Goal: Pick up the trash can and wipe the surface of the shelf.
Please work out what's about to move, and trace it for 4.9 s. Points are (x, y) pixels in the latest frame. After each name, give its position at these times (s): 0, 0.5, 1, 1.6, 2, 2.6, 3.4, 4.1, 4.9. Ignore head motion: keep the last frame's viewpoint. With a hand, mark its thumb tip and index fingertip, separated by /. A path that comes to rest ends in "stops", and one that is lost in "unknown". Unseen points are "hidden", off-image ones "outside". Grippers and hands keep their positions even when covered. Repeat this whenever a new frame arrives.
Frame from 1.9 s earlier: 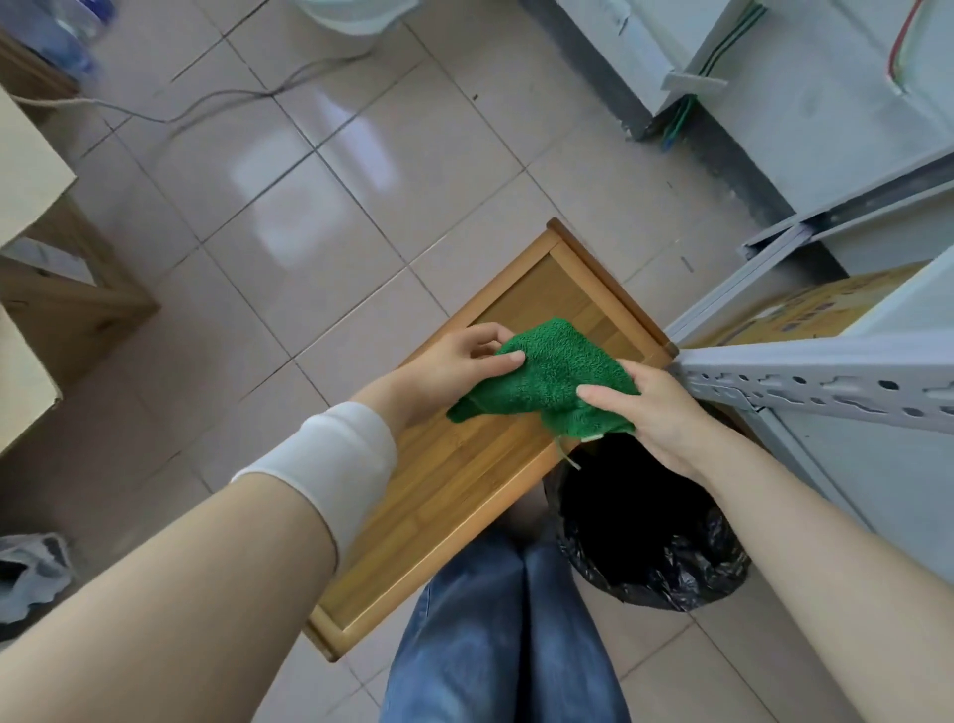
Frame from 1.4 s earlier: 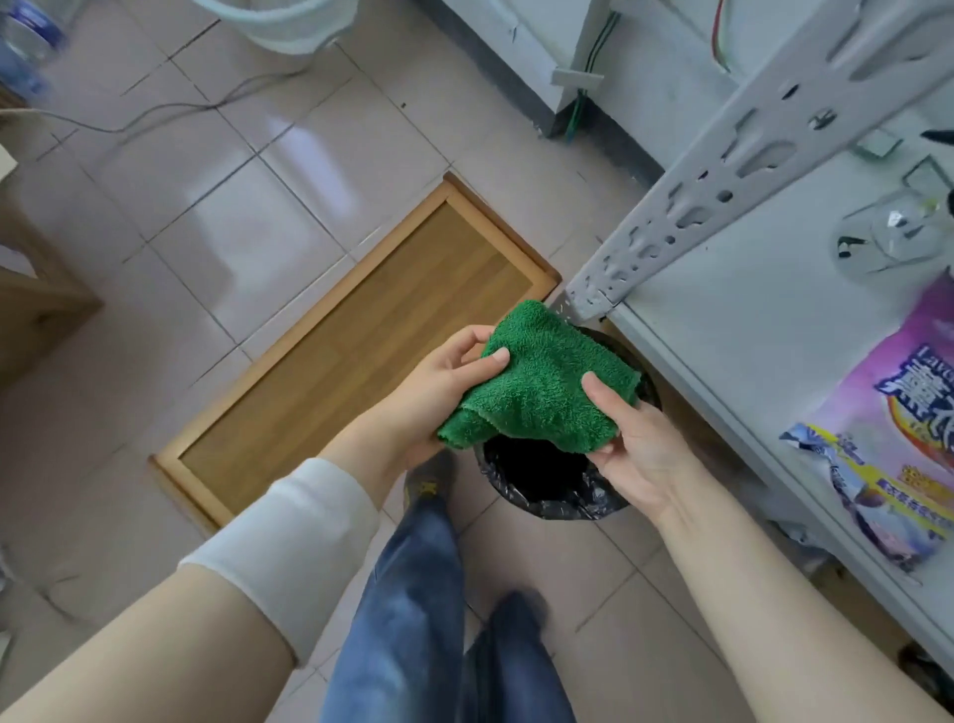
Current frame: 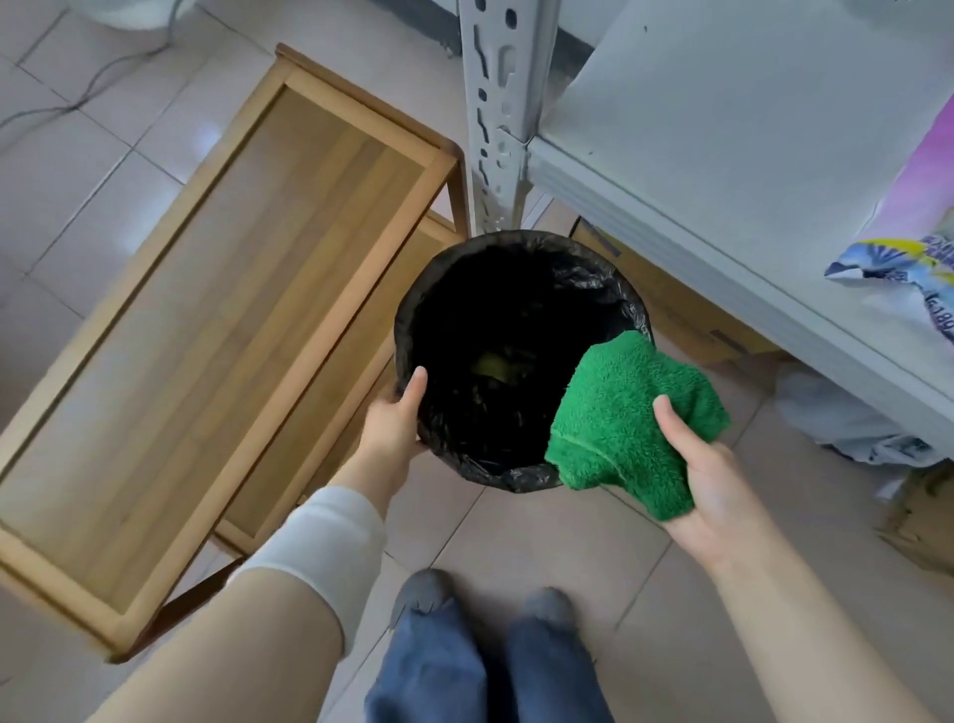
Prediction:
green cleaning rag: (629, 420) (610, 417) (868, 645) hidden hidden hidden hidden hidden hidden
trash can with black liner: (519, 358) (525, 363) (564, 514) hidden hidden hidden hidden hidden hidden
left hand: (426, 365)/(415, 372) (426, 364)/(426, 366) (352, 492)/(351, 474) unknown
right hand: (651, 405)/(620, 390) (633, 395)/(600, 385) (896, 588)/(809, 537) unknown

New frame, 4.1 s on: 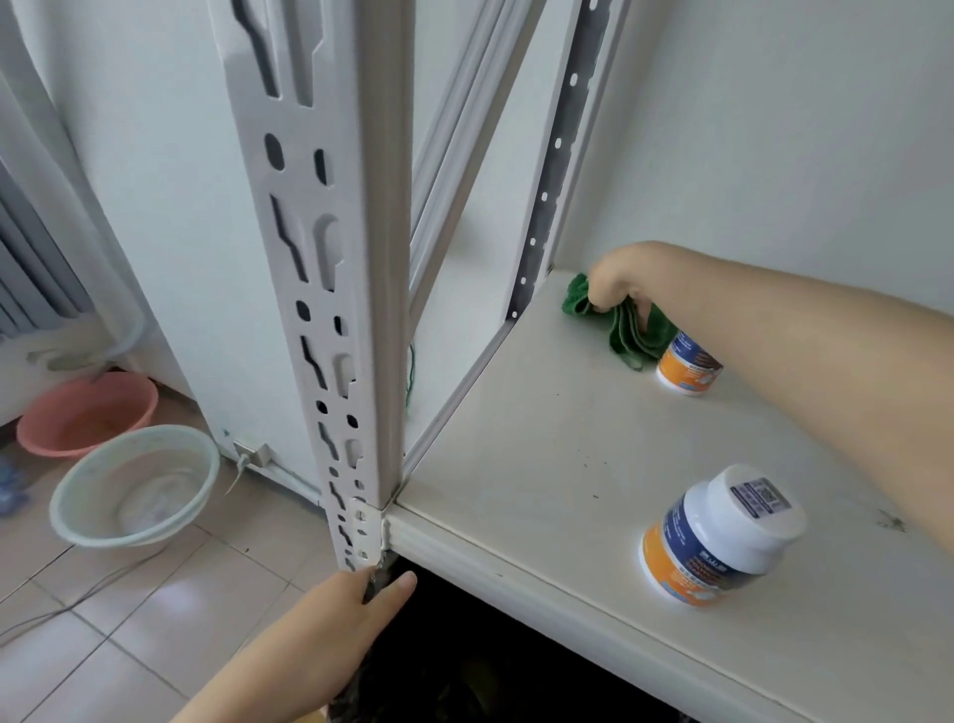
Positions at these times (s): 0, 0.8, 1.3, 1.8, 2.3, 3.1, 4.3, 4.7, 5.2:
green cleaning rag: (619, 321) (561, 430) (537, 435) (537, 486) (531, 692) outside (891, 496) (814, 486) outside
trash can with black liner: (484, 668) outside outside outside outside outside outside outside outside
left hand: (408, 556)/(386, 595) (420, 557)/(395, 608) (421, 557)/(395, 600) (419, 555)/(383, 599) (414, 575)/(378, 628) (615, 692)/(547, 695) (617, 664)/(592, 703) (610, 652)/(589, 687) (612, 650)/(582, 682)
right hand: (598, 316)/(600, 314) (536, 416)/(536, 402) (472, 393)/(526, 370) (500, 465)/(508, 426) (552, 642)/(541, 601) outside (885, 451)/(849, 452) (801, 459)/(792, 431) outside/(834, 663)

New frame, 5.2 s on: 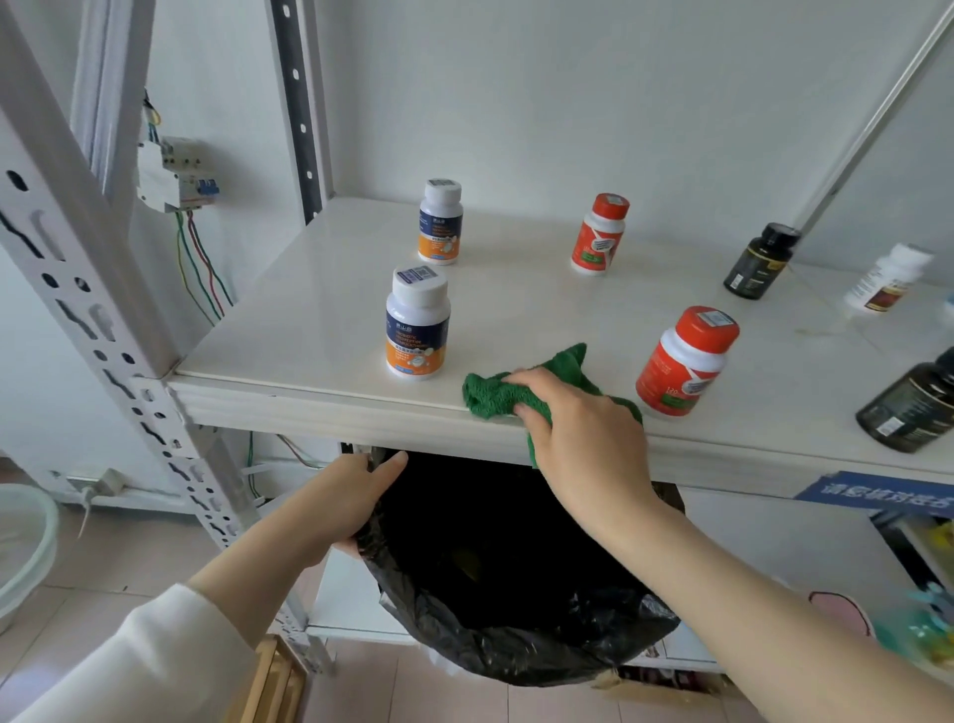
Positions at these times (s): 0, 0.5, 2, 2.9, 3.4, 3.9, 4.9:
green cleaning rag: (544, 391) (540, 353) outside (844, 294) (899, 361) (875, 353) (923, 390)
trash can with black liner: (510, 559) (531, 571) (829, 614) (906, 596) (894, 587) (909, 587) (928, 613)
left hand: (403, 446)/(395, 484) (409, 460)/(396, 503) (712, 512)/(669, 549) (765, 506)/(748, 543) (777, 505)/(760, 541) (784, 498)/(794, 531) (809, 507)/(782, 538)
right hand: (512, 400)/(501, 374) (533, 338)/(521, 314) outside (823, 283)/(796, 262) (879, 353)/(839, 354) (866, 332)/(830, 320) (901, 373)/(881, 358)

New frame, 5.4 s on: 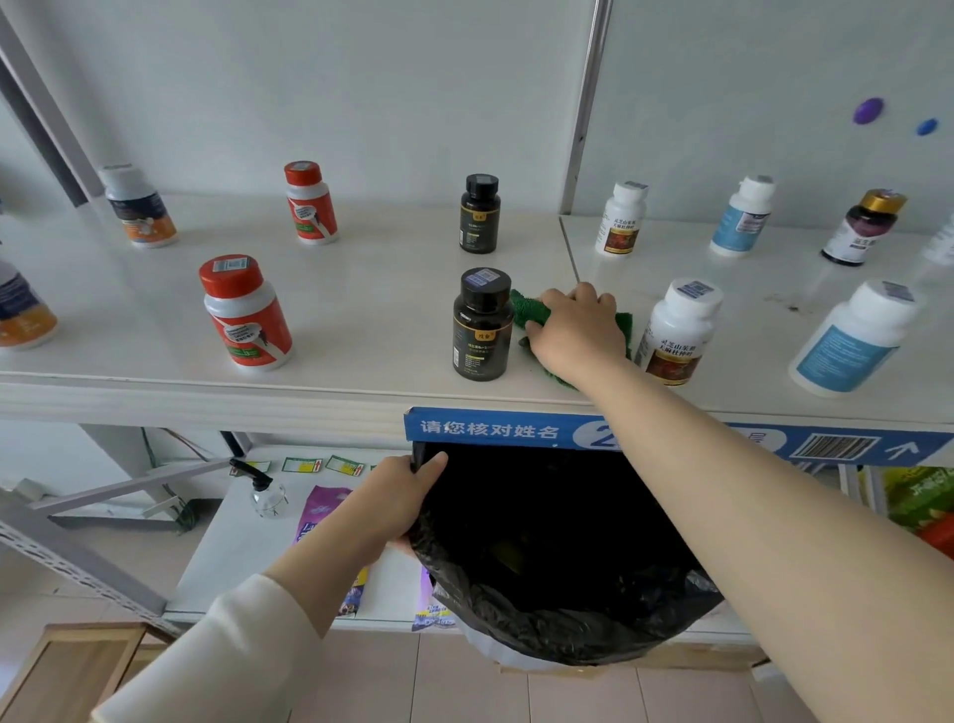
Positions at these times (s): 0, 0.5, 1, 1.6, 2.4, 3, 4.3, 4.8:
green cleaning rag: (559, 328) (537, 403) (694, 506) outside (861, 263) (841, 339) (897, 397) (937, 528)
trash can with black liner: (555, 546) (548, 547) (632, 584) (898, 600) (942, 570) (936, 573) (928, 577) (930, 581)
left hand: (443, 446)/(438, 481) (445, 454)/(433, 489) (524, 480)/(506, 510) (753, 503)/(751, 540) (784, 469)/(756, 492) (776, 461)/(750, 480) (792, 464)/(762, 490) (798, 479)/(769, 512)
right hand: (531, 315)/(542, 294) (546, 399)/(547, 370) (680, 453)/(663, 418) outside (868, 227)/(851, 218) (851, 310)/(784, 301) (931, 395)/(882, 394) outside/(919, 506)

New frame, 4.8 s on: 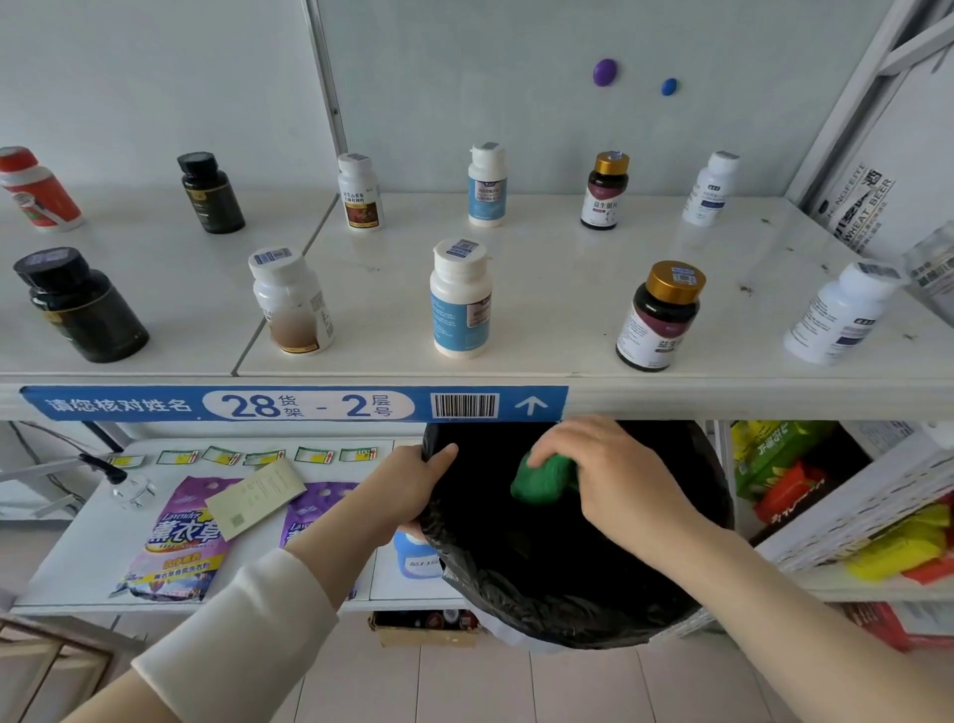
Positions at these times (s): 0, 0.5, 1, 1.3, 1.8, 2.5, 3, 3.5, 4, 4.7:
green cleaning rag: (543, 477) (704, 520) outside outside (870, 208) (791, 246) (876, 268) (786, 275) (680, 261) (824, 293)
trash can with black liner: (566, 529) (664, 562) (869, 549) (899, 532) (888, 522) (875, 487) (877, 509) (867, 481) (849, 467) (880, 501)
left hand: (456, 439)/(446, 472) (552, 471)/(533, 503) (738, 462)/(723, 491) (758, 439)/(752, 473) (745, 426)/(731, 452) (737, 416)/(732, 411) (742, 418)/(726, 421) (733, 421)/(714, 440) (727, 416)/(712, 433) (738, 415)/(739, 432)
right hand: (588, 464)/(527, 457) (688, 480)/(660, 451) outside outside (890, 183)/(873, 177) (793, 225)/(775, 219) (866, 239)/(842, 228) (768, 278)/(740, 272) (667, 259)/(637, 253) (795, 285)/(768, 286)

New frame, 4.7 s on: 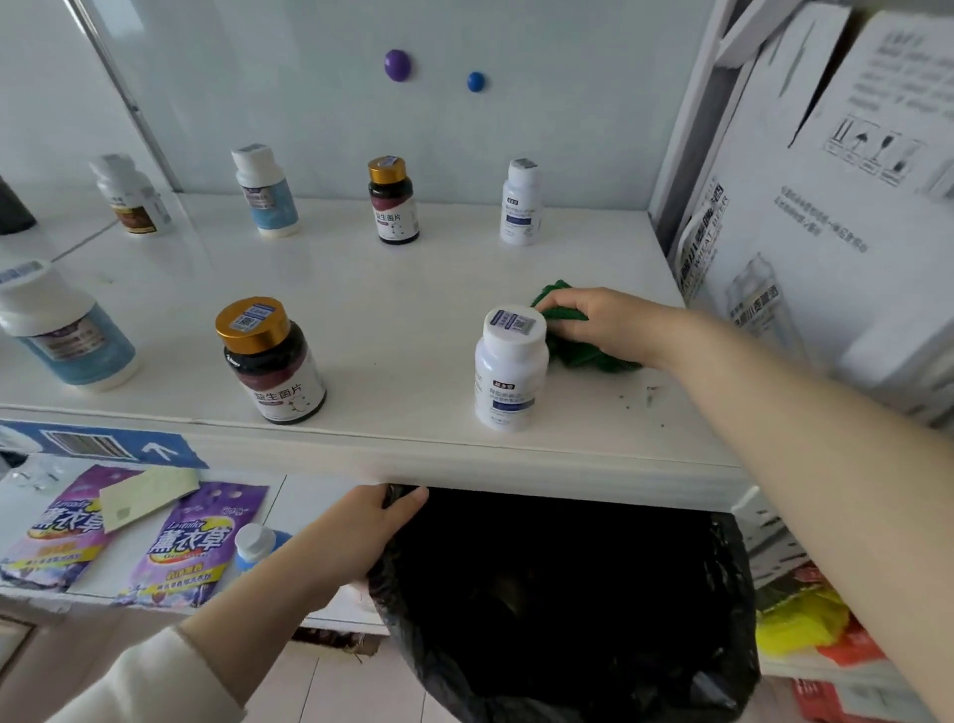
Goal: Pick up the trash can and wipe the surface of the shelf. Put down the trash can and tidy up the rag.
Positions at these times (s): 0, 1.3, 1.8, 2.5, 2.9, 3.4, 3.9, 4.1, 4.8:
green cleaning rag: (578, 335) (597, 534) (648, 382) (583, 634) outside outside outside outside outside
trash can with black liner: (563, 604) (545, 607) (556, 614) (541, 635) outside outside outside outside outside
left hand: (429, 478)/(432, 497) (430, 504)/(430, 538) (427, 498)/(427, 535) (417, 542)/(412, 568) outside outside outside outside outside
right hand: (542, 324)/(519, 322) (587, 483)/(576, 449) (648, 338)/(650, 336) (567, 568)/(557, 531) (366, 673)/(371, 632) outside outside outside outside

